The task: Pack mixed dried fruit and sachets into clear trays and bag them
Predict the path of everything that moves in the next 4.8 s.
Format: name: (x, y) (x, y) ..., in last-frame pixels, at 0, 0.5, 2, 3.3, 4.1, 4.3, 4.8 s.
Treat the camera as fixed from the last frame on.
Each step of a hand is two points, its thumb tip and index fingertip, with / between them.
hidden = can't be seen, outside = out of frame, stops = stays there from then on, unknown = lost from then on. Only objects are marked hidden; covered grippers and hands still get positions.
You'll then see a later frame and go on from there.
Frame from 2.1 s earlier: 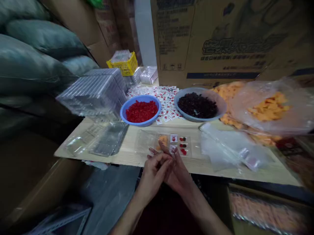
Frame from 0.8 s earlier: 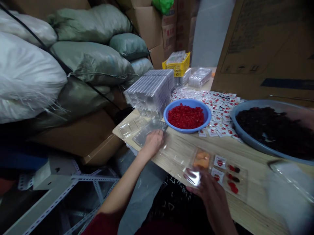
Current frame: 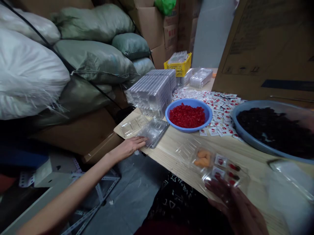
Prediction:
clear tray filled with fruit and sachets: (220, 170) (220, 170) (215, 161) (214, 191) (193, 168) (193, 168) (219, 174)
clear plastic tray lid: (190, 151) (190, 151) (213, 160) (215, 190) (194, 168) (194, 168) (220, 173)
clear plastic bag: (292, 195) (292, 195) (292, 195) (292, 195) (305, 205) (300, 203) (304, 203)
left hand: (142, 148)/(149, 148) (140, 140)/(147, 139) (203, 147)/(199, 141) (207, 182)/(203, 175) (191, 171)/(189, 161) (192, 170)/(190, 159) (217, 174)/(213, 162)
right hand: (232, 187)/(218, 180) (222, 179)/(213, 173) (243, 168)/(245, 159) (255, 197)/(241, 182) (301, 209)/(296, 215) (288, 203)/(296, 214) (299, 204)/(299, 211)

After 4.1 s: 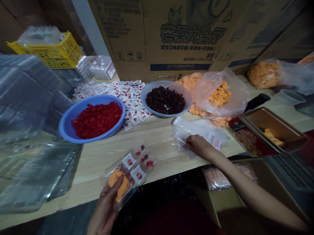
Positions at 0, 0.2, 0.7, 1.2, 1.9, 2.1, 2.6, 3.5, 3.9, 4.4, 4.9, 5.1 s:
clear tray filled with fruit and sachets: (130, 172) (131, 171) (148, 159) (169, 160) (170, 156) (169, 155) (170, 156) (176, 156) (174, 155) (175, 155) (179, 152) (182, 149)
clear plastic tray lid: (130, 171) (131, 170) (148, 159) (169, 159) (170, 155) (169, 154) (170, 155) (176, 156) (174, 155) (175, 154) (179, 151) (182, 148)
left hand: (125, 180)/(123, 168) (126, 178)/(123, 167) (144, 165)/(140, 155) (165, 162)/(161, 156) (167, 157)/(161, 152) (165, 157)/(162, 153) (169, 159)/(164, 153) (174, 158)/(169, 154) (172, 156)/(167, 151) (172, 155)/(168, 152) (175, 157)/(174, 154) (181, 158)/(182, 151)
right hand: (188, 144)/(187, 149) (184, 144)/(188, 148) (185, 145)/(187, 146) (187, 141)/(189, 145) (198, 153)/(197, 154) (194, 155)/(193, 158) (182, 143)/(181, 146) (196, 151)/(196, 154) (201, 153)/(200, 156) (198, 157)/(199, 161) (186, 143)/(184, 145) (189, 139)/(187, 142)

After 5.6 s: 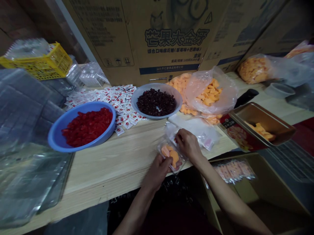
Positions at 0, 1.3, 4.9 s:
left hand: (175, 157)/(176, 153) (158, 151)/(165, 155) outside
right hand: (178, 136)/(177, 139) (166, 176)/(164, 151) unknown

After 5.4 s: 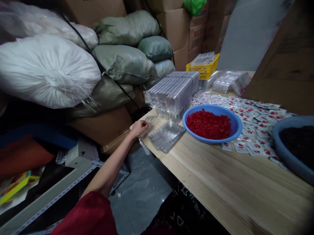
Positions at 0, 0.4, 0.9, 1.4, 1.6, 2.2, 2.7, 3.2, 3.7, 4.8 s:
left hand: (147, 126)/(147, 127) (149, 124)/(149, 126) (150, 127)/(150, 129) (154, 130)/(151, 133) stops

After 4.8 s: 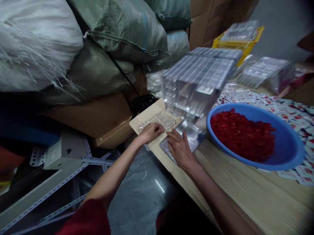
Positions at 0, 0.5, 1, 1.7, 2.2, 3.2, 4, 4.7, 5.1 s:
clear compartment tray: (158, 123) (158, 123) (155, 123) outside outside stops
red dried fruit piece: hidden hidden hidden hidden (233, 132) outside stops
red dried fruit piece: hidden hidden hidden hidden hidden hidden (282, 144) outside outside
left hand: (164, 131)/(160, 135) (162, 132)/(162, 133) (138, 121)/(140, 124) (252, 143)/(252, 139) (244, 136)/(240, 136) outside (290, 154)/(282, 148) outside (252, 144)/(254, 140)
right hand: (170, 142)/(165, 141) (163, 142)/(163, 137) (169, 142)/(167, 133) outside outside outside outside outside outside

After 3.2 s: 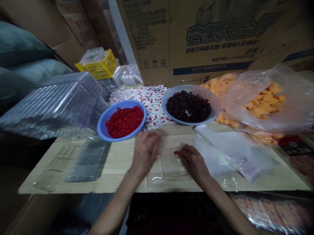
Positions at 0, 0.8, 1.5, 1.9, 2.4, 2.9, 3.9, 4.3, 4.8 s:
red dried fruit piece: hidden (124, 122) (179, 161) stops
red dried fruit piece: hidden hidden hidden hidden (125, 119) (185, 168) (183, 171) stops
small white and red sachet: hidden hidden hidden hidden hidden hidden (155, 126) (159, 138) (167, 156)
small white and red sachet: hidden hidden hidden hidden hidden hidden hidden (161, 118) (176, 149)
left hand: (158, 140)/(160, 138) (130, 124)/(129, 123) (172, 156)/(175, 155) (133, 126)/(134, 122) (127, 118)/(126, 118) (186, 170)/(188, 173) (158, 129)/(156, 125) (156, 139)/(160, 137) (164, 153)/(163, 150)
right hand: (180, 154)/(177, 156) (194, 114)/(192, 113) (185, 161)/(183, 165) (184, 161)/(179, 159) (193, 171)/(188, 167) (196, 178)/(190, 171) (176, 139)/(172, 137) (163, 122)/(161, 122) (176, 147)/(175, 146)

